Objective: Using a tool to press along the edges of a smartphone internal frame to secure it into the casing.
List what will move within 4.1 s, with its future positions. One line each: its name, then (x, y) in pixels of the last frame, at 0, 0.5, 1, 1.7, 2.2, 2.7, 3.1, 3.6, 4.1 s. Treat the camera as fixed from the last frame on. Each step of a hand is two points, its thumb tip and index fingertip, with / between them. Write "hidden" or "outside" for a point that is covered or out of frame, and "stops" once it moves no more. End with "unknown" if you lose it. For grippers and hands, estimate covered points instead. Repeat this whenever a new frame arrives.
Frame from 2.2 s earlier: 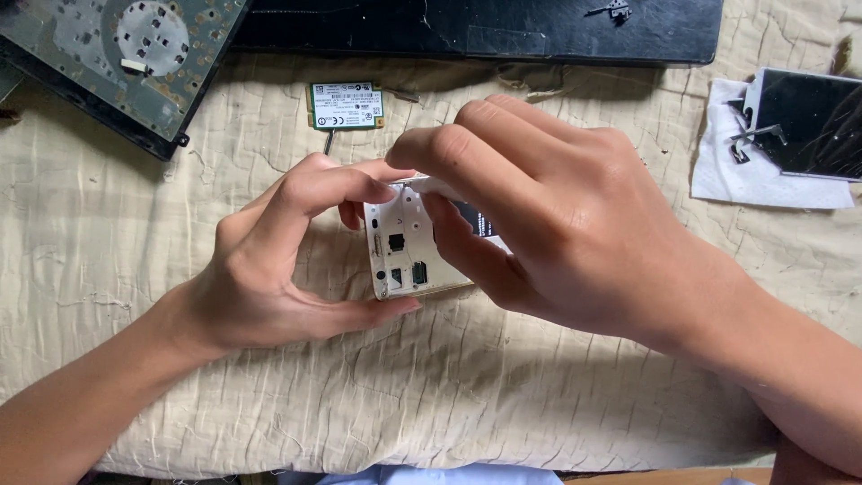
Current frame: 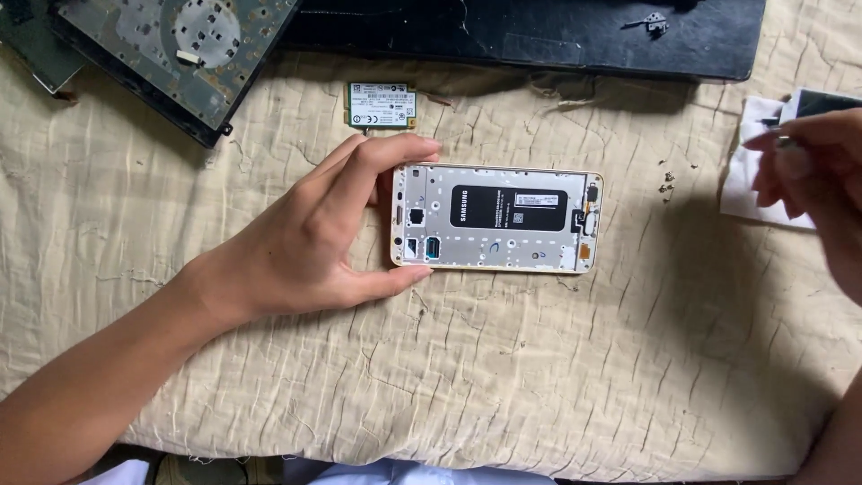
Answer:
opened Samsung smartphone body: (496, 220) (499, 217) (496, 216) (478, 227) (463, 217) stops
small white screwdriver: (789, 151) (742, 188) (762, 180) hidden hidden hidden (452, 194) (460, 194) (459, 199)
left hand: (426, 279)/(428, 149) (423, 275)/(427, 144) (424, 273)/(426, 147) (435, 296)/(397, 167) (433, 303)/(397, 169) stops
right hand: (787, 151)/(760, 142) (688, 174)/(688, 179) (703, 160)/(701, 159) (588, 147)/(663, 173) unknown

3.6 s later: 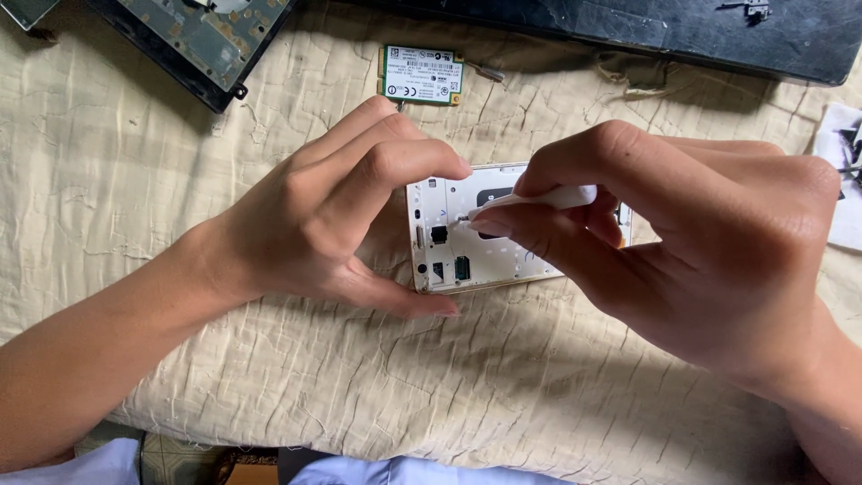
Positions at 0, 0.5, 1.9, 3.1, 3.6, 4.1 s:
opened Samsung smartphone body: (517, 225) (512, 224) (519, 246) (529, 225) (517, 227) (517, 219)
left hand: (474, 310)/(453, 169) (472, 308)/(451, 169) (472, 319)/(460, 188) (466, 296)/(446, 172) (455, 292)/(446, 161) (446, 294)/(439, 156)
right hand: (477, 214)/(538, 209) (465, 218)/(543, 201) (465, 244)/(488, 232) (473, 243)/(476, 201) (491, 216)/(492, 222) (496, 226)/(497, 241)

